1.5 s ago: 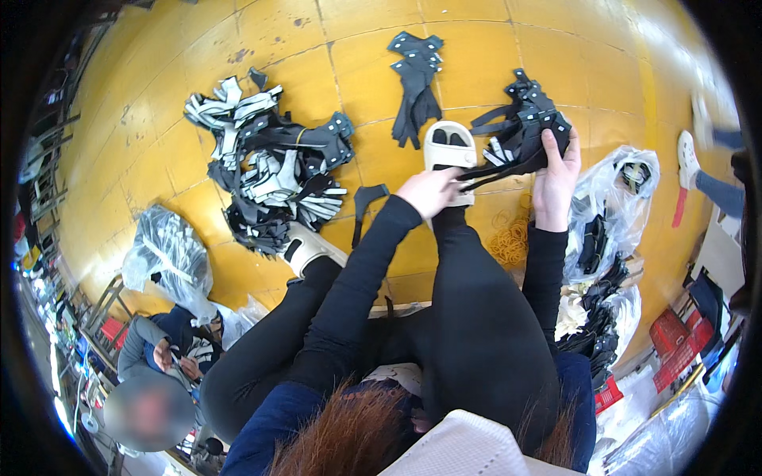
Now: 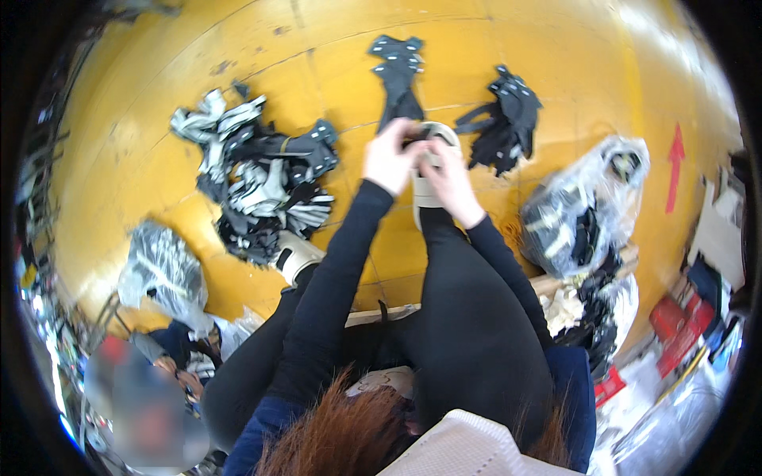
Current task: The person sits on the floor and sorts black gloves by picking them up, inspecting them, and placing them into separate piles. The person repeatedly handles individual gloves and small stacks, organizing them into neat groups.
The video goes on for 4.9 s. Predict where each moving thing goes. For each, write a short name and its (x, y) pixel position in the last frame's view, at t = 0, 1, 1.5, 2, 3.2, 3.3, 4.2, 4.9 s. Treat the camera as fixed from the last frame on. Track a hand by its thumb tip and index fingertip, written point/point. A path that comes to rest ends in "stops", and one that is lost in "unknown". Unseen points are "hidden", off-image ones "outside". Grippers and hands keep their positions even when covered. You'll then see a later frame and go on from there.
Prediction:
large bundle of black glove pieces: (264, 190) (277, 178) (282, 184) (277, 181) (243, 191) (243, 193) (252, 209) (208, 220)
single black glove piece: (419, 134) (479, 114) hidden hidden hidden hidden hidden hidden
yellow rubber band: hidden hidden hidden hidden (280, 166) (280, 169) (295, 196) (245, 233)
left hand: (426, 146)/(418, 136) (311, 188)/(289, 197) (315, 217)/(301, 197) (286, 199)/(305, 175) (271, 185)/(288, 173) (271, 193)/(285, 168) (269, 191)/(288, 179) (231, 209)/(247, 190)
right hand: (417, 163)/(423, 139) (496, 113)/(493, 97) (333, 196)/(322, 179) (317, 174)/(320, 173) (292, 163)/(261, 159) (290, 165)/(265, 161) (311, 189)/(294, 192) (260, 242)/(260, 236)

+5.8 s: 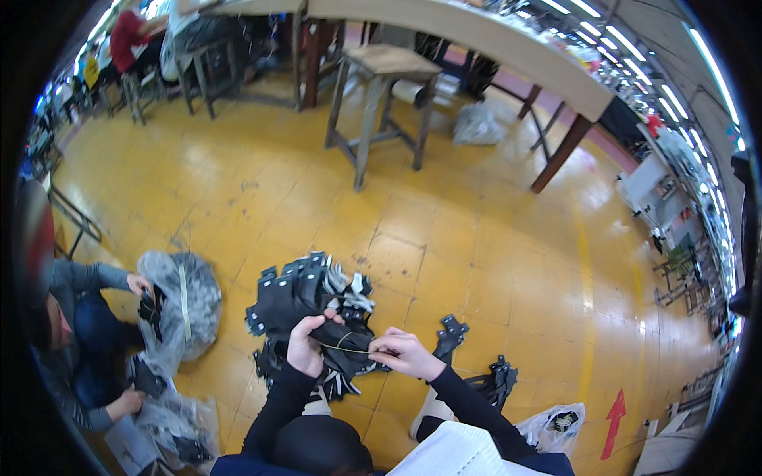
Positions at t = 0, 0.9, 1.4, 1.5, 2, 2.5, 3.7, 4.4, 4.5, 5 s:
large bundle of black glove pieces: (310, 309) (217, 382) (241, 414) (248, 408) (378, 358) (397, 359) (400, 346) (384, 346) (382, 349) (386, 353)
yellow rubber band: (346, 345) (316, 372) (329, 377) (327, 414) (427, 375) (421, 404) (414, 388) (407, 393) (411, 393) (413, 385)
left hand: (317, 318)/(330, 314) (224, 377)/(238, 362) (229, 401)/(249, 386) (237, 392)/(261, 372) (401, 342)/(414, 337) (419, 372)/(421, 369) (415, 359)/(417, 363) (383, 334)/(385, 337) (376, 338)/(381, 340) (361, 339)/(378, 342)
right hand: (372, 357)/(372, 351) (368, 404)/(363, 404) (408, 408)/(407, 405) (407, 460)/(401, 455) (458, 397)/(455, 396) (431, 409)/(427, 405) (423, 392)/(427, 390) (416, 400)/(413, 399) (418, 399)/(415, 399) (420, 393)/(415, 391)

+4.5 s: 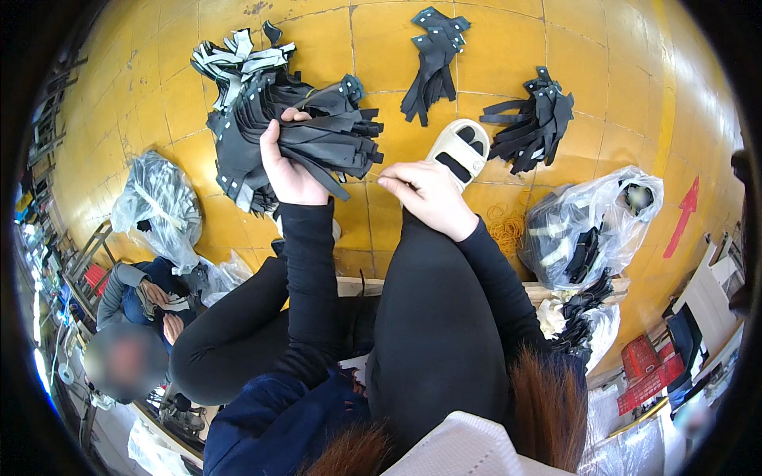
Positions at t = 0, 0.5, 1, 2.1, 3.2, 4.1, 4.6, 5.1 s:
large bundle of black glove pieces: (292, 131) (315, 124) (346, 114) (307, 121) (379, 150) (373, 164) (356, 145) (418, 114)
yellow rubber band: (369, 180) (367, 167) (381, 141) (511, 225) hidden hidden hidden hidden
left hand: (271, 124)/(284, 118) (266, 129)/(292, 117) (288, 103)/(311, 99) (334, 144)/(342, 130) (401, 171)/(362, 162) (377, 177)/(371, 166) (356, 167)/(355, 141) (426, 167)/(381, 129)
right hand: (382, 190)/(382, 186) (380, 180)/(376, 175) (393, 153)/(387, 148) (506, 218)/(517, 209) (474, 174)/(476, 165) (419, 186)/(412, 180) (390, 181)/(392, 181) (411, 148)/(413, 140)

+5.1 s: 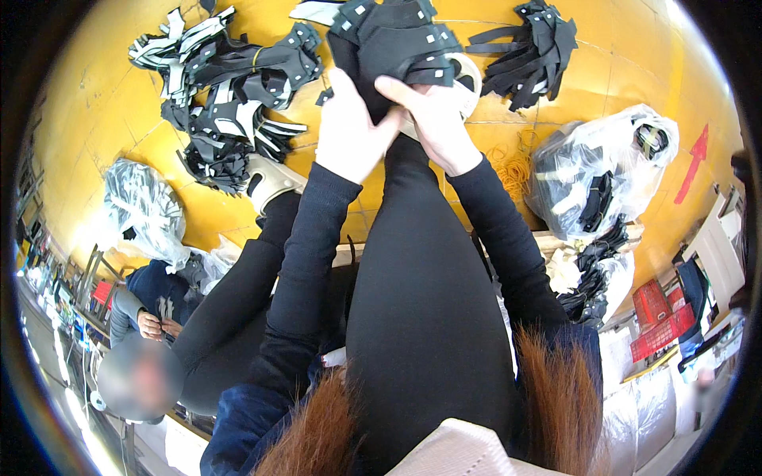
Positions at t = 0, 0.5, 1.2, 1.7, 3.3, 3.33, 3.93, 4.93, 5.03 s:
large bundle of black glove pieces: (387, 50) (375, 70) (365, 60) (318, 58) (310, 66) (310, 67) (312, 63) (273, 65) (275, 66)
black glove piece with label: hidden hidden (417, 74) (460, 60) (453, 42) (447, 42) (417, 32) (442, 10) (448, 22)
left hand: (405, 112)/(344, 75) (323, 65)/(369, 47) (347, 61)/(380, 52) (349, 73)/(355, 63) (317, 64)/(312, 52) (316, 64)/(312, 52) (319, 57)/(325, 47) (273, 62)/(265, 49) (277, 63)/(268, 50)
right hand: (382, 92)/(386, 82) (392, 75)/(407, 47) (406, 69)/(422, 31) (492, 42)/(509, 35) (469, 46)/(481, 27) (466, 47)/(476, 28) (388, 75)/(405, 66) outside outside

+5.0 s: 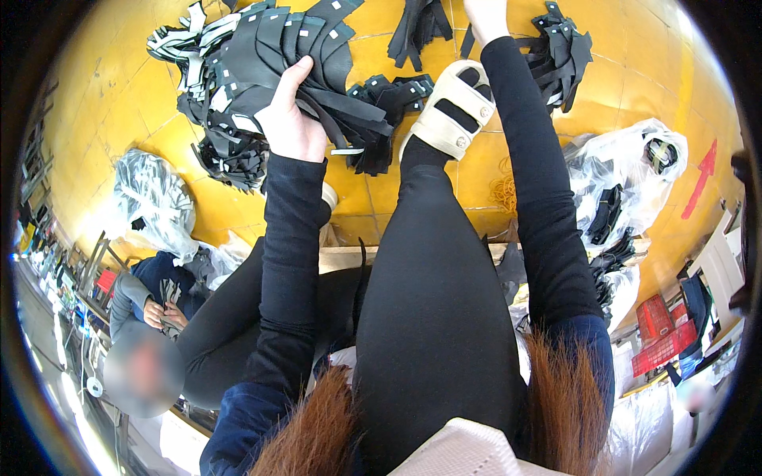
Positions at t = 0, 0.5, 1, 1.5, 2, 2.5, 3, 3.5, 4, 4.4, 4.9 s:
large bundle of black glove pieces: (298, 65) (320, 57) (319, 58) (308, 52) (317, 51) (320, 51) (295, 44) (325, 49) (329, 57) (314, 59) (363, 50)
black glove piece with label: hidden hidden (401, 33) (427, 14) hidden hidden hidden hidden hidden hidden hidden
black glove piece with label: hidden hidden hidden hidden (398, 21) (418, 26) hidden hidden hidden hidden hidden
black glove piece with label: hidden hidden hidden hidden hidden hidden hidden (385, 40) (393, 55) (434, 73) (465, 3)
left hand: (300, 62)/(291, 49) (324, 55)/(323, 46) (327, 54)/(331, 44) (320, 55)/(310, 43) (352, 56)/(344, 42) (341, 53)/(343, 42) (321, 45)/(316, 36) (365, 58)/(343, 39) (354, 56)/(352, 43) (327, 53)/(327, 43) (397, 83)/(388, 63)
right hand: outside outside (407, 48)/(405, 31) (443, 6)/outside (430, 14)/(422, 4) (412, 2)/outside outside (395, 38)/(397, 21) (406, 58)/(423, 53) (431, 70)/(443, 59) (468, 12)/outside

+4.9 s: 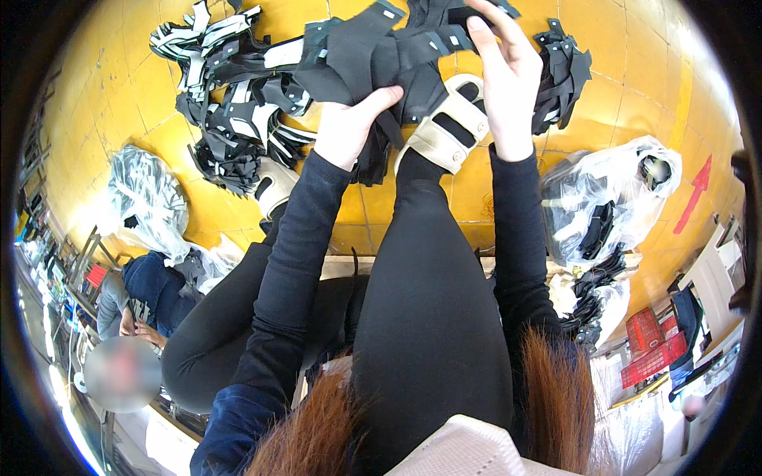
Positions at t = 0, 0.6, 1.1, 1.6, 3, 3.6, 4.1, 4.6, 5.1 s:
large bundle of black glove pieces: (363, 62) (360, 68) (386, 78) (371, 76) (337, 64) (376, 100) (379, 99) (395, 109) (396, 104)
black glove piece with label: (467, 19) (513, 25) (519, 22) (572, 102) (558, 78) stops
black glove piece with label: hidden hidden hidden hidden (407, 52) (438, 11) hidden hidden hidden
black glove piece with label: hidden hidden hidden hidden hidden (344, 67) (424, 26) (437, 12) hidden
black glove piece with label: hidden hidden hidden hidden hidden hidden (343, 63) (382, 88) (407, 65)
left hand: (395, 97)/(387, 76) (371, 76)/(373, 61) (392, 84)/(392, 73) (380, 86)/(379, 74) (344, 62)/(340, 61) (380, 96)/(373, 70) (382, 104)/(378, 89) (395, 110)/(391, 88) (392, 102)/(391, 81)
right hand: (469, 28)/(469, 6) (569, 37)/(577, 34) (549, 33)/(555, 19) (598, 93)/(613, 77) (425, 36)/(424, 16) (366, 68)/(356, 24) outside (382, 67)/(376, 69) (420, 63)/(427, 53)

